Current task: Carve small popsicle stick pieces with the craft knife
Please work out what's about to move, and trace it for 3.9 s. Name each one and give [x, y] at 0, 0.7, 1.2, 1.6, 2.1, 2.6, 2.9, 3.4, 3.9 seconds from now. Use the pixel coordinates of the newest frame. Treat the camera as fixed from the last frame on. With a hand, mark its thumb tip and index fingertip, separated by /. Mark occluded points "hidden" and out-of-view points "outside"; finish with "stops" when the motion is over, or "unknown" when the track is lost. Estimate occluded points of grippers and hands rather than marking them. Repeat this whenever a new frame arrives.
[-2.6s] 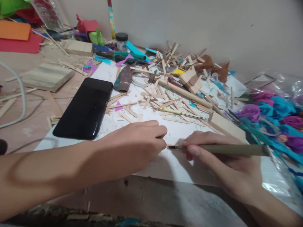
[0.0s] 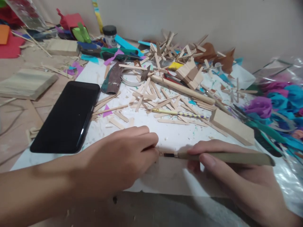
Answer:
olive-handled craft knife: [218, 158] [229, 173] [225, 180] [225, 168] [227, 178] [217, 196] [226, 199] [230, 186] [222, 167]
small carved popsicle stick: [164, 153] [165, 153] [170, 154] [168, 153] [169, 153] [170, 154] [171, 154] [170, 153] [165, 153]
left hand: [150, 155]/[147, 165] [144, 157]/[145, 166] [143, 152]/[149, 163] [145, 150]/[152, 160] [143, 152]/[148, 162] [145, 151]/[151, 161] [146, 150]/[154, 159] [144, 151]/[152, 160] [144, 152]/[155, 161]
right hand: [194, 152]/[186, 153] [178, 169]/[174, 158] [190, 165]/[189, 171] [194, 156]/[193, 161] [196, 161]/[192, 169] [191, 172]/[175, 167] [196, 175]/[182, 177] [195, 167]/[190, 178] [183, 157]/[185, 171]

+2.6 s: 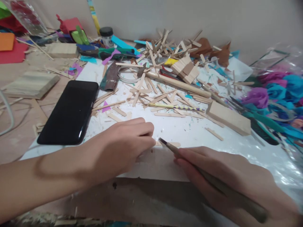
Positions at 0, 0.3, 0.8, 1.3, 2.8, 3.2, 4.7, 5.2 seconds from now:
olive-handled craft knife: [209, 178] [217, 180] [218, 165] [210, 148] [219, 180] [221, 178] [213, 163] [218, 162]
left hand: [142, 142]/[148, 152] [143, 141]/[152, 150] [142, 142]/[150, 151] [142, 143]/[152, 152] [139, 144]/[150, 152] [143, 143]/[149, 152] [136, 163]/[130, 172] unknown
right hand: [186, 158]/[171, 155] [190, 161]/[177, 164] [188, 153]/[182, 161] [175, 143]/[178, 156] [184, 155]/[176, 165] [184, 154]/[179, 165] [183, 147]/[180, 159] [190, 143]/[184, 152]

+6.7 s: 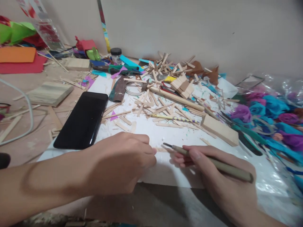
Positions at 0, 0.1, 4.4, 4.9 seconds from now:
right hand: [187, 148]/[181, 152] [185, 150]/[179, 160] [180, 147]/[184, 156] [176, 149]/[179, 158]

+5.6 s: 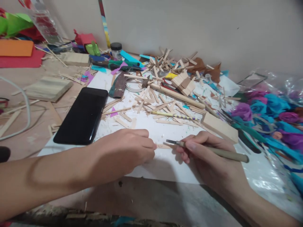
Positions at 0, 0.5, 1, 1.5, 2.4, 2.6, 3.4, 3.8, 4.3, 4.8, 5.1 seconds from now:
olive-handled craft knife: [207, 150] [205, 162] [204, 157] [202, 151] [206, 148] [212, 148] [206, 113] [191, 115] [188, 121] [188, 119] [185, 119]
small carved popsicle stick: [163, 146] [161, 146] [161, 147] [162, 146] [163, 146] [165, 147] [170, 152] [162, 148] [155, 150] [158, 139] [158, 139]
left hand: [145, 152]/[140, 166] [144, 154]/[141, 166] [142, 150]/[139, 165] [144, 154]/[140, 165] [144, 154]/[139, 165] [142, 154]/[141, 163] [160, 158]/[155, 149] [148, 138]/[152, 144] [158, 158]/[144, 143] [162, 151]/[154, 133] [160, 148]/[155, 134]
right hand: [184, 144]/[187, 153] [175, 149]/[178, 159] [178, 144]/[181, 156] [181, 143]/[182, 152] [187, 139]/[191, 150] [194, 137]/[196, 150] [187, 102]/[182, 98] [176, 106]/[170, 119] [171, 121]/[168, 129] [168, 117]/[171, 131] [167, 118]/[168, 130]

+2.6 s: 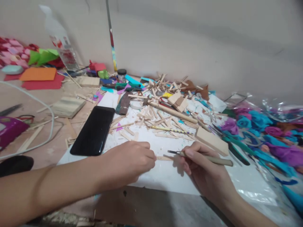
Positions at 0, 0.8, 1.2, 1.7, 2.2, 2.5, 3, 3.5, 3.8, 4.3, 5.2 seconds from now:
olive-handled craft knife: [200, 158] [196, 128] [183, 130] [180, 135] [180, 133] [179, 133] [180, 134] [181, 136] [180, 135] [180, 135] [181, 139]
small carved popsicle stick: [164, 158] [168, 163] [161, 159] [155, 161] [157, 151] stops
left hand: [144, 164]/[142, 173] [159, 167]/[155, 159] [149, 149]/[152, 155] [157, 168]/[145, 154] [161, 161]/[154, 145] [159, 159]/[154, 146] stops
right hand: [185, 148]/[189, 160] [180, 119]/[176, 115] [171, 123]/[167, 133] [167, 136]/[165, 142] [164, 132]/[167, 144] [164, 132]/[166, 143] [163, 134]/[165, 144] [161, 136]/[163, 142] [164, 135]/[165, 137] [183, 128]/[184, 130] [175, 141]/[174, 141]

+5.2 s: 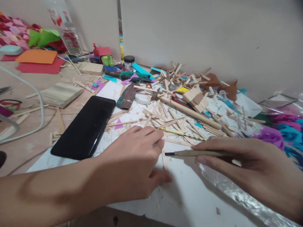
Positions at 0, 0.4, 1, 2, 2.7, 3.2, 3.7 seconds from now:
olive-handled craft knife: [204, 154] [201, 149] [207, 152] [206, 155] [209, 156] [210, 156] [211, 156]
left hand: [166, 174]/[159, 153] [168, 174]/[158, 154] [168, 174]/[159, 154] [168, 180]/[159, 157] stops
right hand: [195, 156]/[191, 153] [188, 150]/[195, 149] [198, 146]/[203, 155] [198, 150]/[204, 159] [198, 151]/[204, 159] unknown

